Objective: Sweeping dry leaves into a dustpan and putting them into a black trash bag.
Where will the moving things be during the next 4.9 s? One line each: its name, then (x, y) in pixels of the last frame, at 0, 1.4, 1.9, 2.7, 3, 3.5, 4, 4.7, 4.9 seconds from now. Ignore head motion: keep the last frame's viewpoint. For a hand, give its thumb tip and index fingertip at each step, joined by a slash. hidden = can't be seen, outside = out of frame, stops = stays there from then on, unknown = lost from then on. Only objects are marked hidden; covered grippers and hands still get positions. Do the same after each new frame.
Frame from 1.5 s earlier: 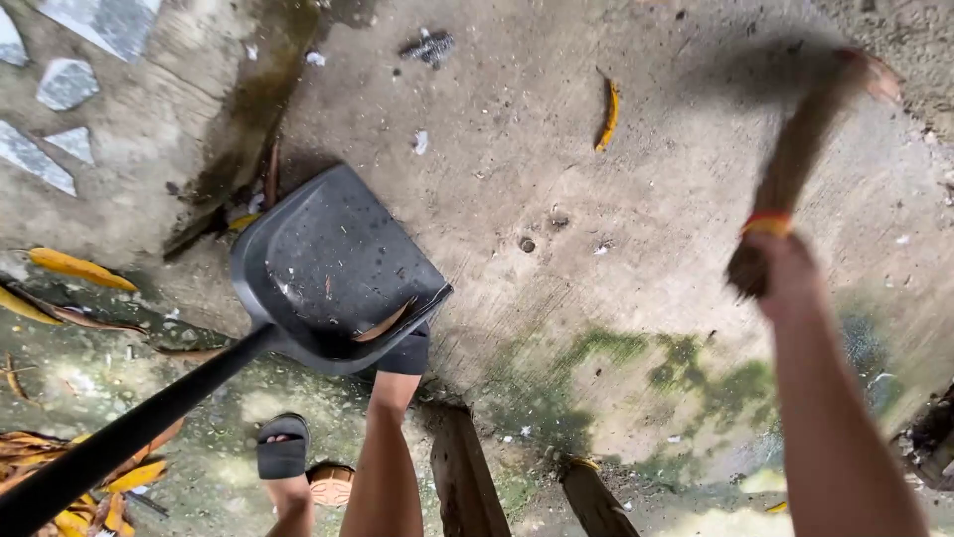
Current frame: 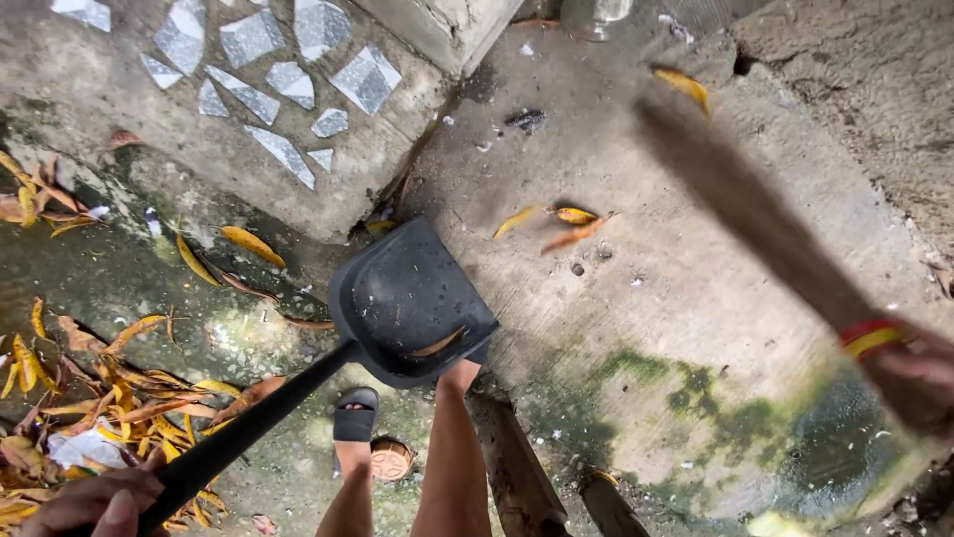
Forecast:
black long-handled dustpan: (405, 306) outside outside outside outside outside outside outside outside
stick broom with red and yellow band: (790, 261) (373, 470) (383, 380) outside (223, 534) (12, 533) (170, 409) outside outside
pile of dry yellow and brown leaves: (104, 418) (104, 418) (104, 418) outside outside outside outside outside outside
left hand: (120, 493)/(129, 508) outside outside outside outside outside outside outside outside
right hand: (866, 344)/(854, 315) outside/(458, 533) (411, 427)/(418, 412) outside outside outside/(107, 534) (196, 445)/(222, 430) (4, 445)/(33, 404) (5, 379)/(53, 347)

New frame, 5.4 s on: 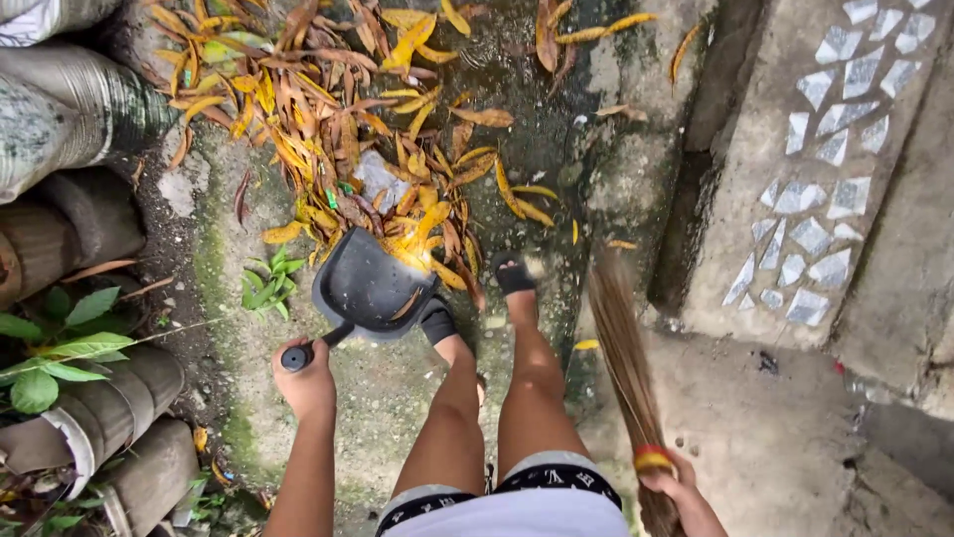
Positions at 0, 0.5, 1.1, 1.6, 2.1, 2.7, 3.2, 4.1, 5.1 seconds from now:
black long-handled dustpan: (370, 286) (353, 302) (353, 297) (357, 302) (352, 300) (302, 336) (295, 357) (319, 405) (288, 467)
stick broom with red and yellow band: (629, 380) (486, 240) (570, 359) (603, 326) (494, 176) (461, 265) (411, 194) (331, 64) (334, 253)
pile of dry yellow and brown leaves: (350, 142) (334, 173) (345, 169) (345, 169) (345, 169) (333, 175) (303, 171) (322, 70) (272, 106)
left hand: (320, 341)/(304, 342) (316, 357)/(301, 357) (315, 359)/(300, 359) (316, 366)/(300, 366) (308, 380)/(291, 384) (305, 436)/(288, 446) (319, 441)/(304, 455) (346, 517)/(338, 532) outside
right hand: (648, 458)/(657, 433) (507, 296)/(497, 291) (580, 364)/(574, 360) (583, 365)/(591, 350) (511, 260)/(515, 228) (516, 271)/(522, 266) (488, 228)/(481, 211) (392, 109)/(387, 91) (392, 283)/(384, 253)

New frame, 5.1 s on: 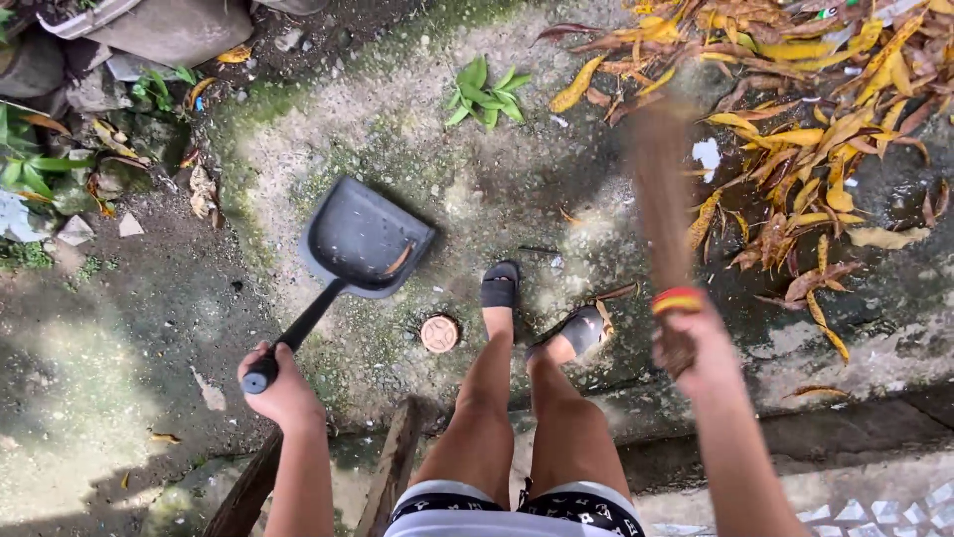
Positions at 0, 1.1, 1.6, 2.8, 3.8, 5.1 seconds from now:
black long-handled dustpan: (364, 239) (543, 206) (611, 214) (703, 174) (707, 164) (816, 185)
stick broom with red and yellow band: (666, 231) (842, 257) (849, 289) (773, 266) (813, 417) (899, 389)
pile of dry yellow and brown leaves: (797, 119) (827, 203) (846, 179) (866, 126) (814, 64) (814, 64)
left hand: (278, 348)/(261, 352) (444, 252)/(428, 246) (516, 229)/(501, 222) (621, 154)/(611, 134) (635, 150)/(625, 133) (717, 195)/(706, 181)
right hand: (676, 312)/(685, 283) (803, 337)/(812, 315) (848, 361)/(852, 342) (731, 309)/(715, 294) (801, 399)/(794, 394) (895, 388)/(871, 383)

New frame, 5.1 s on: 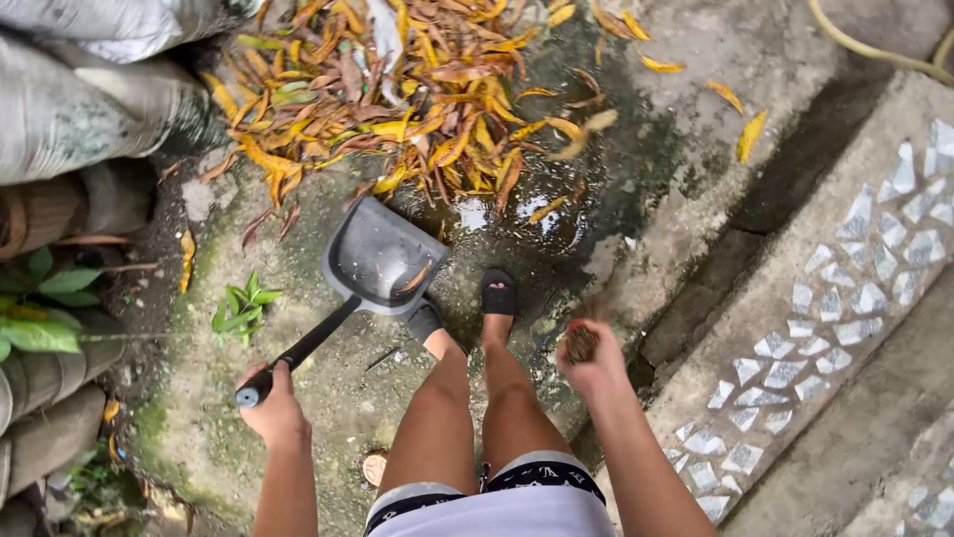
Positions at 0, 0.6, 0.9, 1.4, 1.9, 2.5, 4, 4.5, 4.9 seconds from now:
black long-handled dustpan: (380, 258) (323, 318) (305, 346) (290, 334) (258, 313) (192, 341) (179, 333) (174, 329) (172, 338)
stick broom with red and yellow band: (593, 310) (456, 293) (453, 210) (419, 250) (424, 106) (337, 119) (159, 277) (243, 149) (63, 313)
pile of dry yellow and brown leaves: (402, 104) (388, 99) (391, 99) (397, 57) (373, 47) (301, 80) (135, 93) (46, 96) outside
left hand: (279, 363)/(262, 365) (263, 455)/(248, 465) (255, 475)/(242, 484) (260, 468)/(252, 477) (242, 437)/(233, 446) (236, 370)/(246, 371) (208, 378)/(221, 385) (204, 377)/(217, 383) (215, 381)/(226, 384)
right hand: (585, 316)/(576, 320) (487, 375)/(487, 358) (500, 231)/(503, 235) (476, 274)/(479, 262) (471, 188)/(469, 161) (387, 175)/(390, 165) (191, 275)/(199, 270) (271, 204)/(282, 176) (113, 295)/(105, 277)

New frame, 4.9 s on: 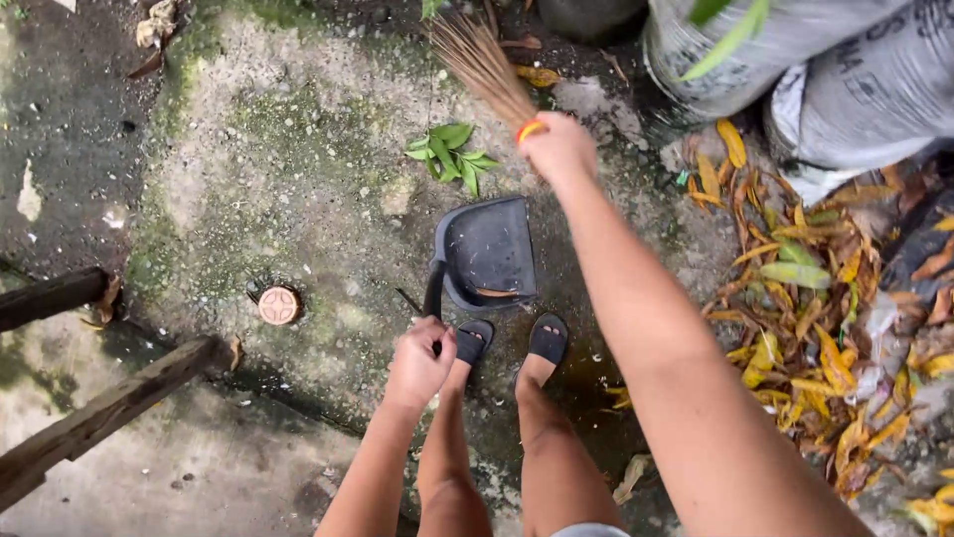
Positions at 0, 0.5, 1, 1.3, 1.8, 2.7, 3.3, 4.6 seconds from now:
black long-handled dustpan: (484, 255) (461, 253) (459, 252) (462, 256) (480, 260) (549, 287) (709, 302) (795, 284)
stick broom with red and yellow band: (492, 82) (629, 116) (624, 181) (582, 138) (732, 338) (892, 435) (829, 294) outside
pile of dry yellow and brown leaves: (805, 313) (805, 313) (805, 313) (805, 313) (782, 368) (879, 428) outside outside
left hand: (448, 331)/(444, 340) (454, 333)/(447, 344) (451, 328)/(444, 339) (448, 330)/(439, 342) (443, 310)/(434, 320) (423, 344)/(427, 357) (587, 320)/(590, 339) (728, 296)/(711, 314)
right hand: (523, 158)/(537, 127) (663, 159)/(671, 131) (683, 201)/(679, 182) (636, 201)/(633, 169) (759, 415)/(755, 396) (911, 522)/(909, 515) (822, 375)/(824, 349) outside

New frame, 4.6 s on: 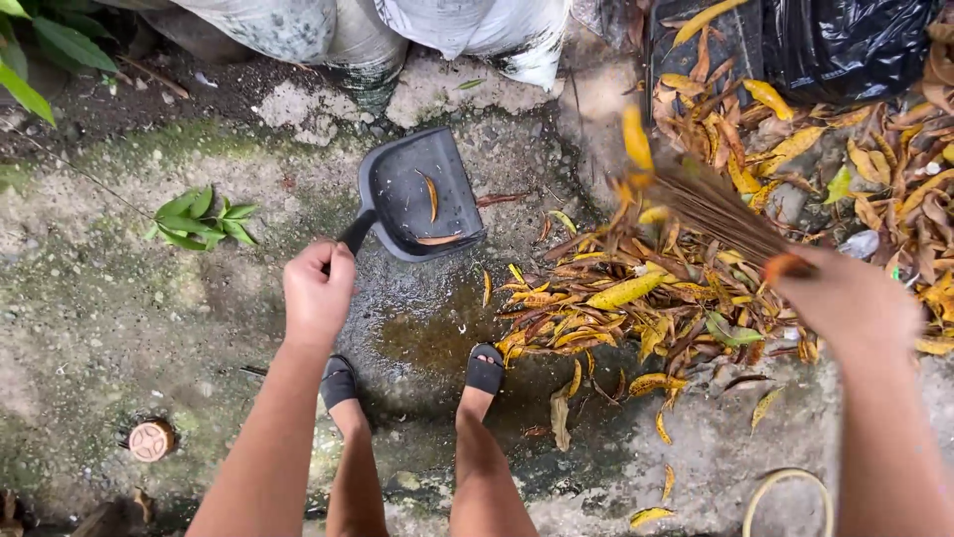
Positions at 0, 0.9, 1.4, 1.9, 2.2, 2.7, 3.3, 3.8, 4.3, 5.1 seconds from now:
black long-handled dustpan: (417, 195) (419, 202) (424, 224) (357, 284) (343, 298) (375, 302) (390, 311) (422, 354) (486, 404) (607, 487)
stick broom with red and yellow band: (723, 221) (760, 309) (607, 323) (520, 359) (632, 398) (488, 317) (597, 444) (712, 484) (609, 520) outside
pile of dry yellow and brown leaves: (701, 254) (711, 276) (700, 304) (708, 354) (700, 339) (707, 389) (714, 406) (702, 421) (702, 455) (739, 506)
left hand: (345, 245)/(350, 270) (343, 232)/(346, 261) (308, 266)/(317, 285) (166, 367)/(184, 387) (195, 357)/(204, 381) (244, 359)/(251, 377) (257, 353)/(263, 372) (256, 374)/(264, 399) (319, 420)/(324, 444) (516, 460)/(505, 484)
right hand: (767, 275)/(781, 256) (778, 422)/(802, 384) (646, 417)/(643, 401) (559, 473)/(553, 433) (659, 489)/(652, 463) (515, 411)/(505, 377) outside/(619, 536) outside outside outside

